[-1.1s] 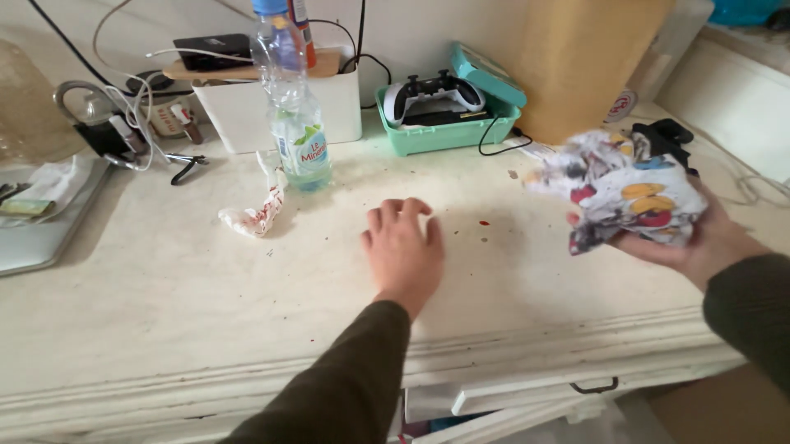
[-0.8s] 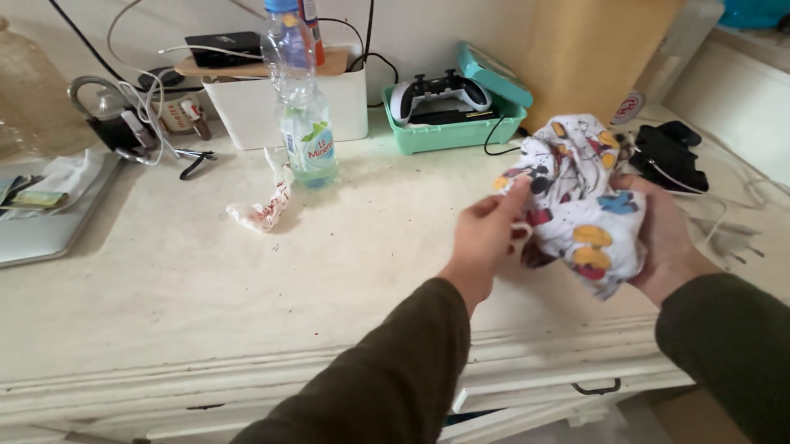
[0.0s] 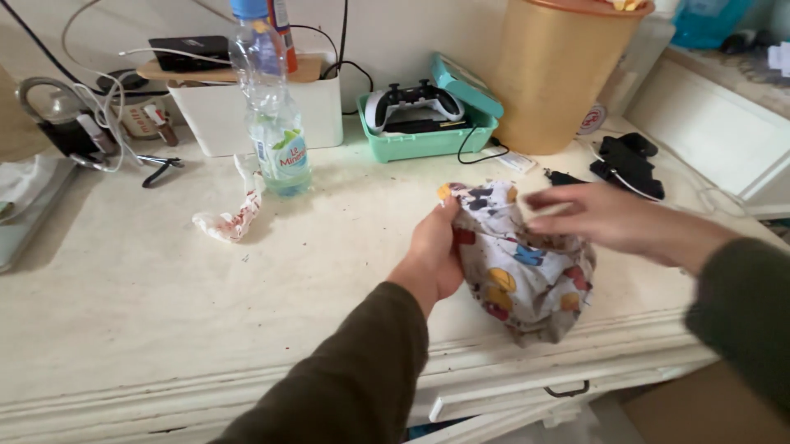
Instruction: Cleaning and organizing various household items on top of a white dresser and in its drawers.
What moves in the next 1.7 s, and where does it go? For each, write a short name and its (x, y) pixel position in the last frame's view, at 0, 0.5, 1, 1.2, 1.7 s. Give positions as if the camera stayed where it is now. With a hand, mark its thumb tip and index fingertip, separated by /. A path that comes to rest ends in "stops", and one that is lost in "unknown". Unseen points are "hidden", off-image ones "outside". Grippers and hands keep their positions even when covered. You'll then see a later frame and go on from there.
white cartoon-print cloth: (518, 261) (521, 257) (583, 267) (574, 261) (567, 250)
left hand: (450, 196)/(470, 197) (452, 213)/(460, 222) (452, 224)/(437, 222) (404, 228)/(393, 219) (388, 236)/(379, 225)
right hand: (537, 225)/(537, 214) (518, 194)/(502, 193) (531, 209)/(535, 205) (485, 231)/(491, 221) (472, 250)/(461, 245)

